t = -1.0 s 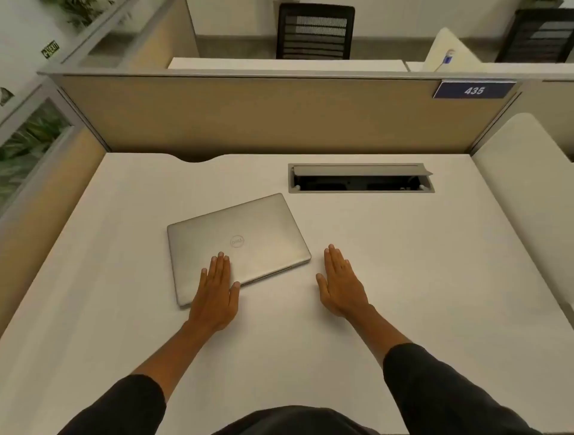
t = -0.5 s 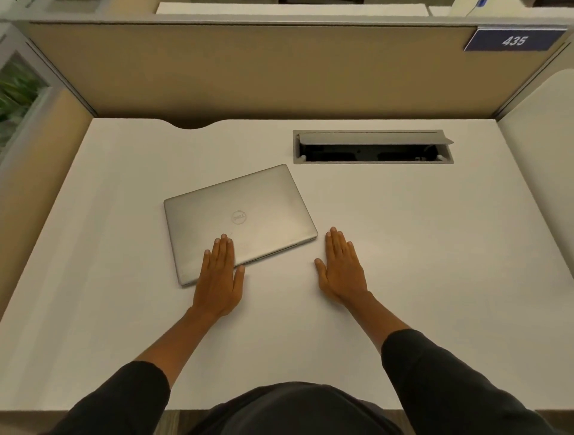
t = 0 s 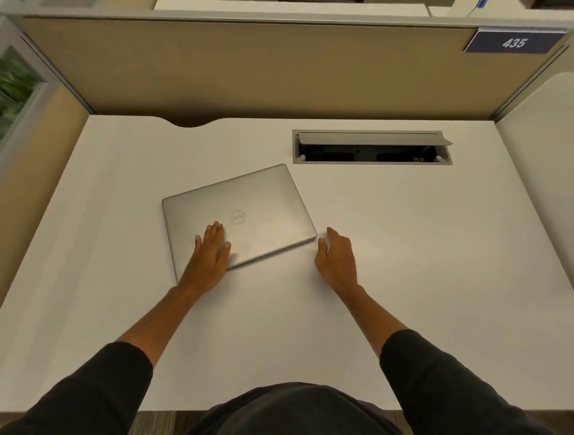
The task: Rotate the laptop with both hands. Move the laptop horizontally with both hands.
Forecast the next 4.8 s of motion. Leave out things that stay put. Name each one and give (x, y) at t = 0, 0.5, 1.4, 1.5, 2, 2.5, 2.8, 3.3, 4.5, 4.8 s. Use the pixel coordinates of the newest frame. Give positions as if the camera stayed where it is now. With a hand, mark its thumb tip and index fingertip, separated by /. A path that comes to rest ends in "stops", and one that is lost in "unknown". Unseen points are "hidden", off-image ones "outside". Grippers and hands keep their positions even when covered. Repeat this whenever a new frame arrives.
silver Dell laptop: (238, 218) (238, 218) (238, 217) (239, 217) (241, 222) (248, 225) (248, 225) (248, 225) (269, 224) (269, 223)
left hand: (225, 244)/(219, 226) (206, 203)/(207, 199) (226, 172)/(221, 193) (226, 172)/(221, 192) (212, 181)/(205, 209) (208, 196)/(202, 221) (203, 195)/(207, 222) (205, 194)/(209, 224) (226, 205)/(228, 226) (223, 204)/(223, 231)
right hand: (325, 241)/(332, 229) (299, 252)/(294, 250) (282, 241)/(275, 250) (286, 237)/(276, 249) (302, 226)/(290, 240) (303, 226)/(298, 231) (291, 242)/(285, 242) (289, 236)/(286, 240) (311, 231)/(315, 232) (311, 227)/(327, 240)

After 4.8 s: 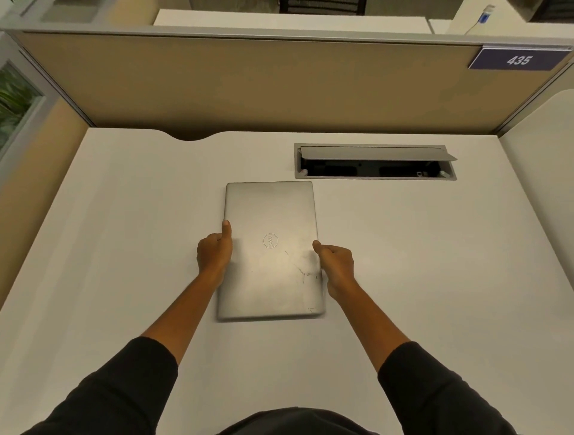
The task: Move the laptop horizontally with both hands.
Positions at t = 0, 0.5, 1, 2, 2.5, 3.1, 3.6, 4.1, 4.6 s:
silver Dell laptop: (271, 242) (280, 244) (284, 242) (285, 242) (297, 240) (305, 241) (305, 241) (305, 240) (307, 233)
left hand: (223, 222)/(224, 250) (227, 234)/(234, 259) (228, 233)/(232, 261) (220, 212)/(221, 214) (219, 232)/(222, 232) (225, 249)/(227, 256) (248, 221)/(244, 223) (247, 218)/(247, 224) (235, 203)/(240, 229)
right hand: (314, 246)/(331, 260) (326, 227)/(339, 240) (328, 227)/(327, 234) (360, 275)/(356, 272) (377, 250)/(377, 245) (372, 228)/(381, 223) (365, 254)/(369, 267) (373, 237)/(385, 257) (377, 219)/(378, 236)

